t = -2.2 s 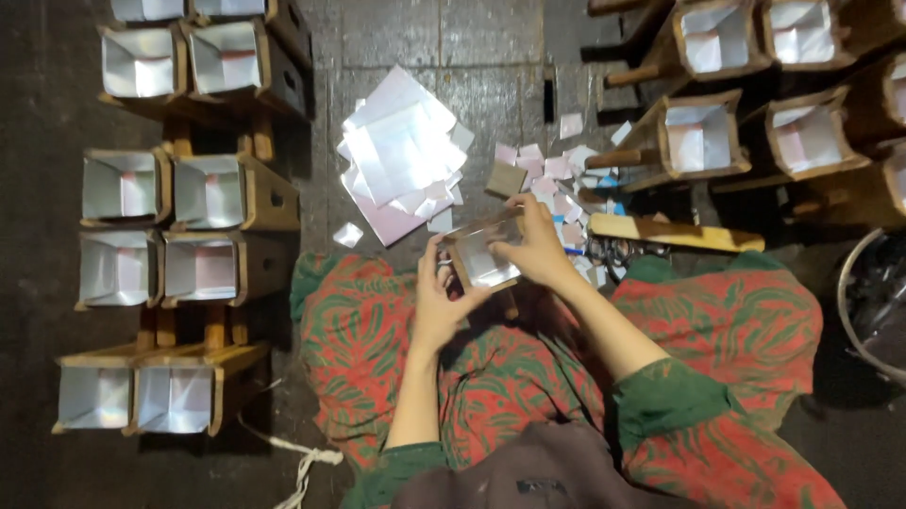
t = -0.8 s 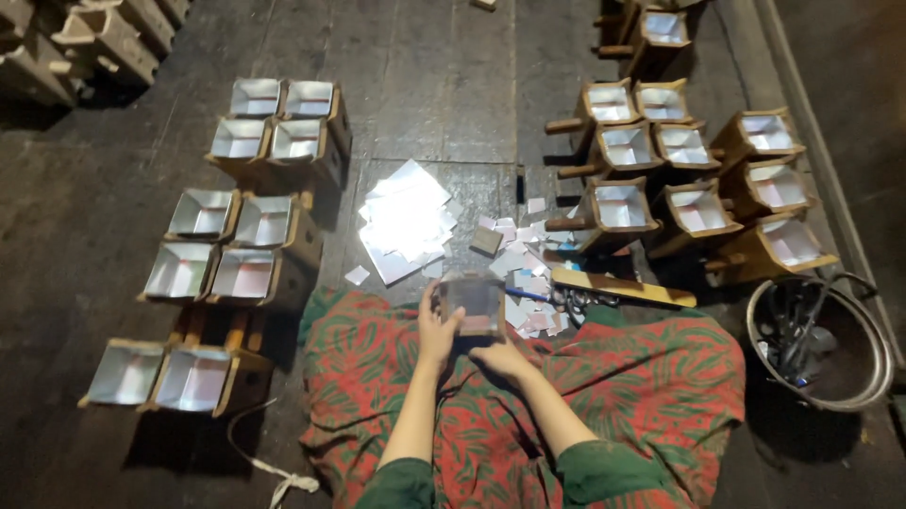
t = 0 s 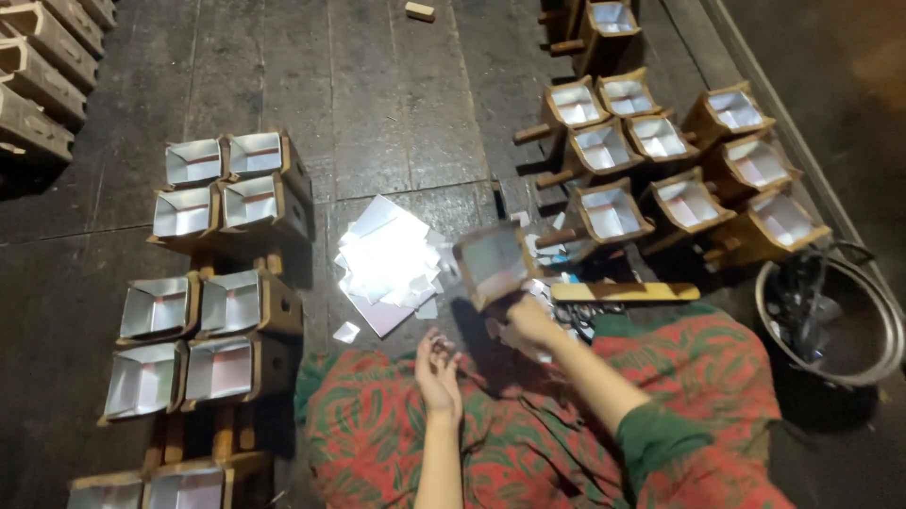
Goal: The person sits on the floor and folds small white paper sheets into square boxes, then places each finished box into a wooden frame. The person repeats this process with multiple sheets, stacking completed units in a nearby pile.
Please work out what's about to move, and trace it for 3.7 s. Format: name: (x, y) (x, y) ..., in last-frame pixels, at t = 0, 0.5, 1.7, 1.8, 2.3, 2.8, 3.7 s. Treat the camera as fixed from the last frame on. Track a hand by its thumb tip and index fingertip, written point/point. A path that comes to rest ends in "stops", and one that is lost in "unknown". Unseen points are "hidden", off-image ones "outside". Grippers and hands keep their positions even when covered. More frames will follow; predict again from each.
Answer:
wooden frame with handle and silver liner: (494, 269) (525, 97) (522, 134) stops
wooden frame with handle: (201, 484) (201, 484) (201, 484) (201, 484) (224, 424) (212, 501) (470, 294)
folded silver-white paper box: (184, 491) (184, 491) (184, 491) (184, 491) (212, 430) outside (467, 286)
left hand: (428, 343)/(434, 329) (489, 331)/(492, 328) (488, 344)/(488, 335) (484, 353)/(482, 345) (284, 422)/(243, 427) (241, 503)/outside (441, 330)/(453, 313)
right hand: (504, 319)/(502, 326) (565, 150)/(564, 149) (534, 180)/(537, 132) (555, 210)/(562, 170) (624, 286)/(621, 279) (580, 287)/(575, 278) (487, 334)/(490, 327)

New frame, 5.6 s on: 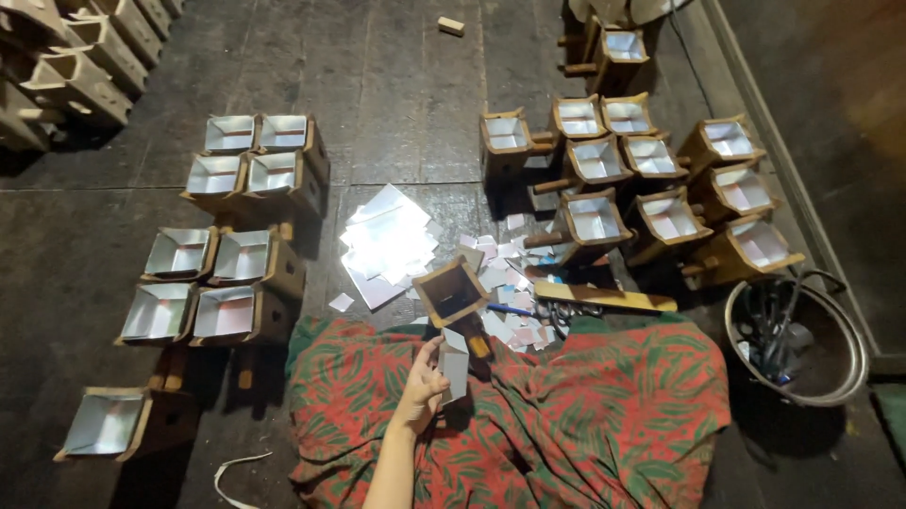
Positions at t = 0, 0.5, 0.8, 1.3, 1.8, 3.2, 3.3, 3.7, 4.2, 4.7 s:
left hand: (449, 378)/(443, 337) (450, 385)/(452, 342) (442, 382)/(453, 338) (429, 368)/(448, 333) (469, 381)/(464, 359) (470, 385)/(460, 369) (473, 389)/(462, 368) (474, 376)/(462, 373) (469, 376)/(451, 372) (477, 367)/(472, 374)

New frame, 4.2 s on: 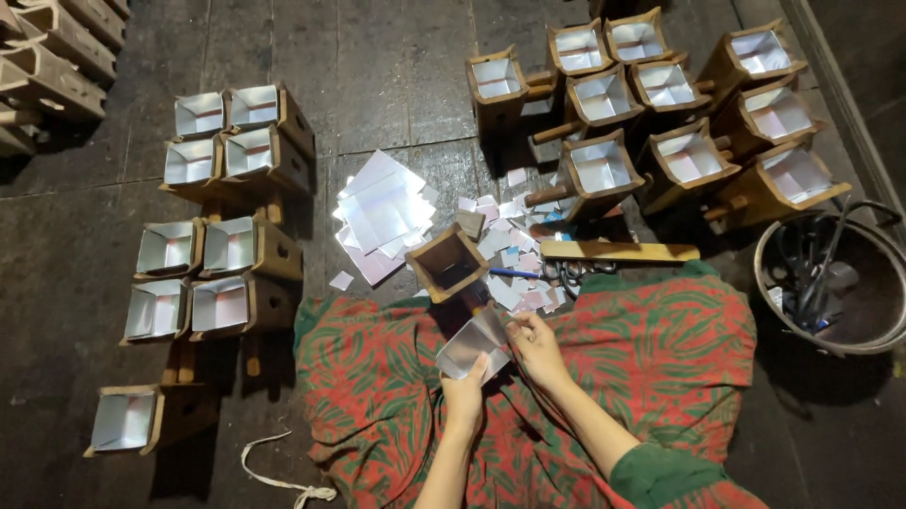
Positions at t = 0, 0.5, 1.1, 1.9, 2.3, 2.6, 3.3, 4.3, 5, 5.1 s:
left hand: (482, 355)/(465, 350) (488, 347)/(484, 354) (496, 346)/(483, 354) (493, 343)/(484, 372) (491, 349)/(473, 352) (488, 353)/(475, 359) (489, 356)/(476, 362) (491, 365)/(478, 359) (476, 358)/(474, 349) (478, 355)/(474, 350)
right hand: (510, 323)/(511, 324) (517, 327)/(518, 343) (515, 323)/(521, 328) (511, 328)/(525, 333) (522, 328)/(531, 335) (536, 311)/(540, 311) (515, 326)/(526, 325) (523, 339)/(524, 307) (520, 325)/(508, 339) (521, 326)/(505, 343)

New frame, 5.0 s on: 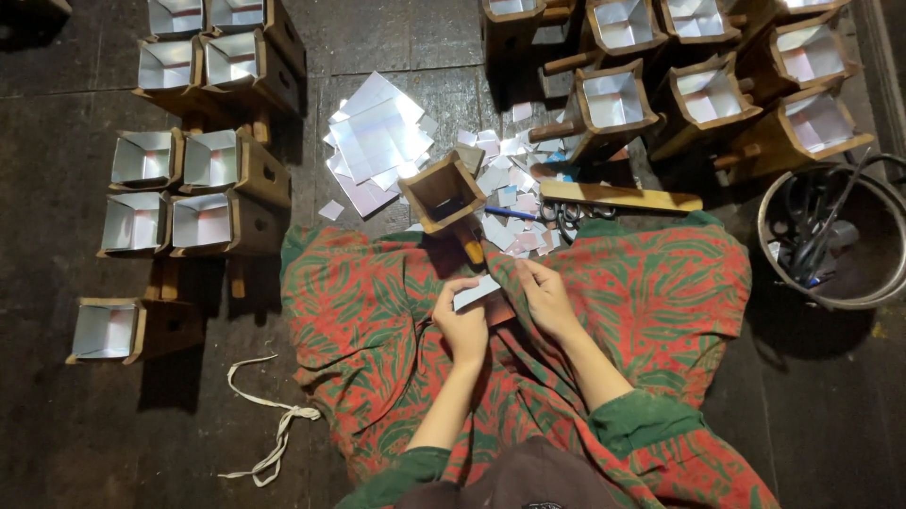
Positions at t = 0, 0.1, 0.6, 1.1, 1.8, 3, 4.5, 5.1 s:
folded silver-white paper box: (483, 300) (482, 302) (484, 307) (478, 304) (479, 304) (475, 311) (468, 320) (482, 330)
left hand: (479, 294)/(477, 284) (481, 291)/(477, 285) (487, 300)/(483, 292) (479, 294)/(474, 289) (478, 296)/(474, 286) (483, 302)/(472, 291) (469, 306)/(457, 275) (490, 315)/(479, 274)
right hand: (524, 265)/(511, 279) (525, 265)/(508, 281) (519, 265)/(508, 278) (515, 275)/(501, 284) (509, 271)/(501, 279) (555, 257)/(551, 253) (518, 307)/(530, 306) (515, 322)/(515, 315)

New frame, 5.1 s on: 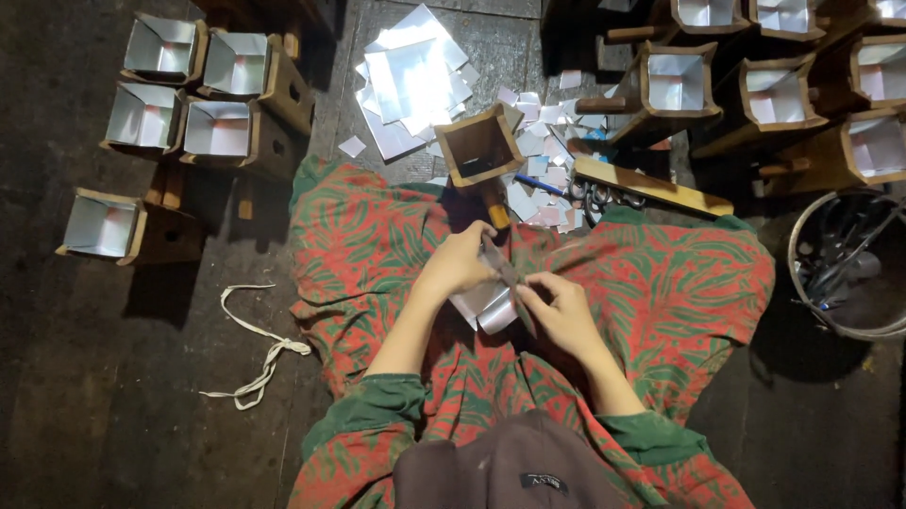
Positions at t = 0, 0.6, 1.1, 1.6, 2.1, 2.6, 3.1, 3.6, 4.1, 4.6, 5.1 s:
folded silver-white paper box: (486, 294) (502, 262) (505, 265) (499, 261) (491, 259) (491, 256) (497, 256) (500, 268) (515, 284) (511, 289) (508, 292)
left hand: (497, 281)/(493, 237) (496, 280)/(490, 248) (520, 280)/(489, 255) (520, 270)/(494, 254) (516, 263)/(486, 248) (512, 263)/(482, 247) (517, 261)/(477, 243) (514, 276)/(486, 257) (528, 284)/(503, 253) (515, 274)/(508, 266) (508, 276)/(502, 269)
right hand: (520, 291)/(521, 285) (543, 272)/(538, 268) (555, 261)/(547, 286) (543, 257)/(534, 276) (536, 264)/(529, 269) (538, 253)/(528, 261) (547, 259)/(554, 261) (575, 238)/(580, 238) (547, 259)/(549, 255) (552, 248)/(547, 245) (538, 253)/(549, 249)

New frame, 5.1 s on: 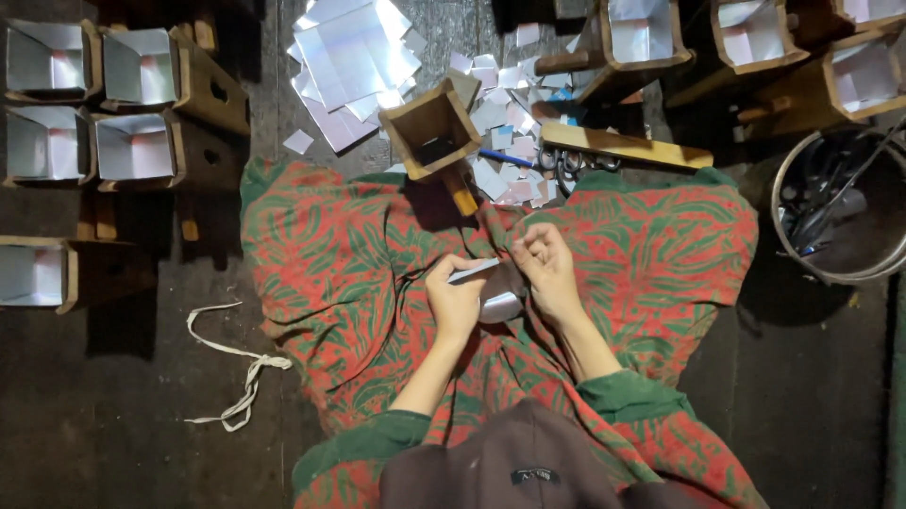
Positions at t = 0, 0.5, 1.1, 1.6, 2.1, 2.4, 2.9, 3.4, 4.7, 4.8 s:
folded silver-white paper box: (490, 288) (489, 290) (470, 306) (475, 282) (491, 239) (483, 237) (472, 253) stops
left hand: (489, 272)/(480, 266) (487, 275)/(480, 266) (476, 293)/(463, 263) (460, 261)/(417, 225) (494, 278)/(489, 252) (469, 264)/(438, 223) (494, 264)/(457, 255) (480, 253)/(455, 237) (490, 240)/(473, 238) (493, 239)/(475, 239)
right hand: (517, 244)/(528, 237) (516, 245)/(535, 238) (541, 242)/(550, 234) (504, 254)/(503, 251) (539, 238)/(541, 239) (523, 249)/(529, 239) (508, 254)/(511, 252) (536, 243)/(526, 247) (528, 241)/(531, 237) (525, 237)/(528, 236)

